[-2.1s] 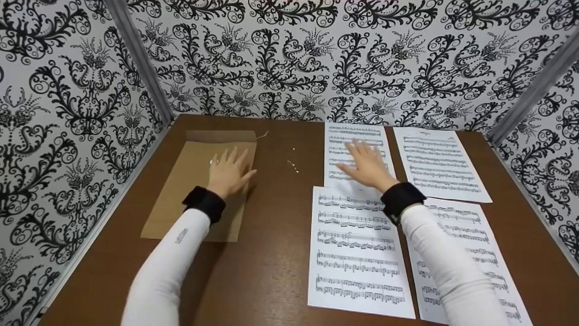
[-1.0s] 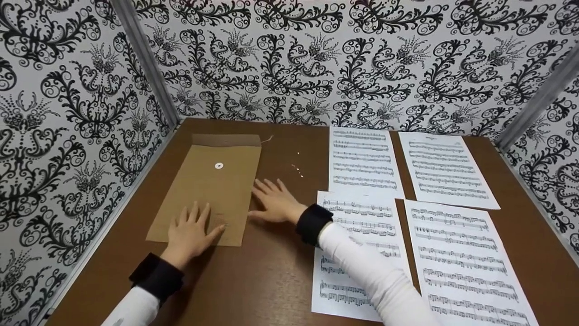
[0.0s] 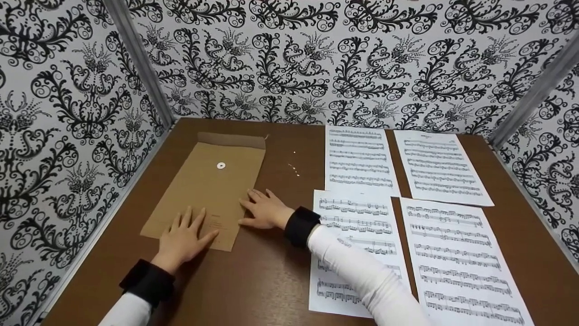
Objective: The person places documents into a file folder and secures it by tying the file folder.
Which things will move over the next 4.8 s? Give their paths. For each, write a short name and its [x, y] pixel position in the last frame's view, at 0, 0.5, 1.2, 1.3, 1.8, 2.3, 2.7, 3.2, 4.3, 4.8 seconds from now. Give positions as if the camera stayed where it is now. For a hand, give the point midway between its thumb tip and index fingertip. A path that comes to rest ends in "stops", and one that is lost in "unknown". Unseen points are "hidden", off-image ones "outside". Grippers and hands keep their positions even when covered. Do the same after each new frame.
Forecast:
brown string-tie file envelope: [207, 189] [212, 190] [218, 196] [219, 196] [222, 196] [227, 197] [230, 197] [232, 196] hidden [235, 198]
left hand: [213, 224] [207, 219] [205, 213] [206, 212] [213, 206] [217, 201] [220, 197] [224, 194] unknown
right hand: [240, 213] [240, 221] [236, 239] [235, 241] [230, 251] [225, 262] [222, 265] [218, 265] [261, 220] [295, 201]

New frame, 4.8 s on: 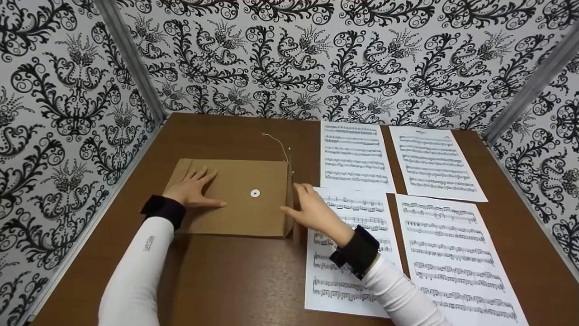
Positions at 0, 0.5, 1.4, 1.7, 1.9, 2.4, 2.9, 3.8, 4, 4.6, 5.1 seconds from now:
brown string-tie file envelope: [229, 196] [229, 196] [230, 195] [230, 195] [230, 194] [228, 190] stops
right hand: [290, 198] [291, 209] [288, 215] [288, 212] [289, 204] [292, 196] [292, 191] [287, 192] stops

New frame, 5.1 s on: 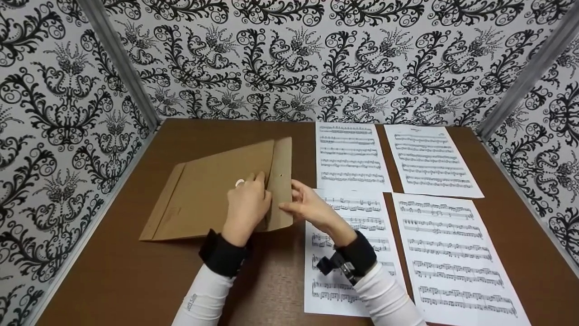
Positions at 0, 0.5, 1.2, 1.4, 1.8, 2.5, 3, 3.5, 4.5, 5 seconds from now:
brown string-tie file envelope: [222, 191] [222, 193] [220, 193] [220, 193] [219, 192] [218, 192] [219, 193] [219, 198] [215, 202] [214, 202]
left hand: [266, 185] [263, 185] [265, 190] [264, 188] [258, 183] [253, 183] [257, 187] [264, 198] [267, 206] [266, 206]

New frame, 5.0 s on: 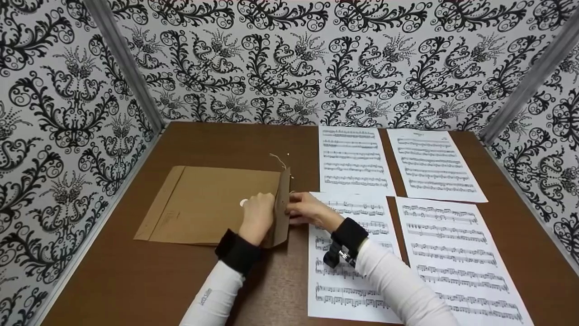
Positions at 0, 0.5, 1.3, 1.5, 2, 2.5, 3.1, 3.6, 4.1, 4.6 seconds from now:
left hand: [270, 209] [272, 213] [287, 213] [299, 218] [317, 245] [322, 265] [320, 273] stops
right hand: [285, 207] [288, 205] [315, 210] [327, 211] [368, 214] [394, 219] [398, 224] [398, 223] [397, 221] [388, 231]

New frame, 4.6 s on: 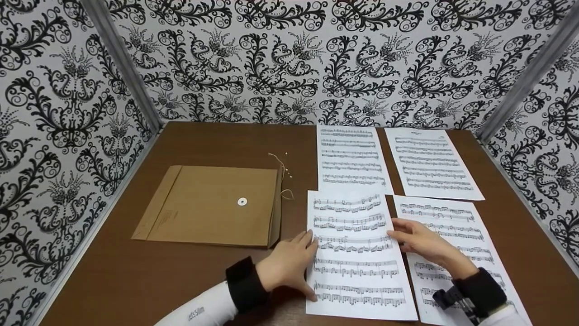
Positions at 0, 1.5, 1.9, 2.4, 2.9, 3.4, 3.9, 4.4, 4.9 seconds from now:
page of sheet music: [355, 249] [364, 227] [367, 223] [367, 216] [359, 206] [347, 200] [342, 204] [335, 208] [328, 210]
left hand: [318, 271] [321, 259] [322, 250] [318, 232] [306, 212] [295, 199] [289, 202] [280, 200] [277, 200]
right hand: [386, 229] [402, 219] [406, 216] [406, 213] [397, 209] [388, 207] [389, 203] [395, 199] [390, 203]

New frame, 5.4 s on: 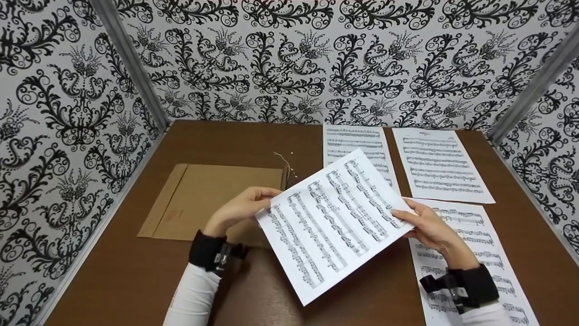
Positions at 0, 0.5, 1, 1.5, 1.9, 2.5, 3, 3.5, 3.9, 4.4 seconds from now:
page of sheet music: [334, 218] [336, 218] [342, 208] [346, 203] [347, 193] [343, 192] [338, 198] [341, 208] [342, 214] [344, 219]
left hand: [284, 202] [282, 203] [285, 200] [286, 195] [297, 202] [300, 199] [294, 197] [295, 201] [297, 206] [299, 208]
right hand: [391, 208] [395, 208] [403, 204] [408, 201] [408, 199] [401, 200] [396, 208] [407, 207] [404, 208] [393, 214]

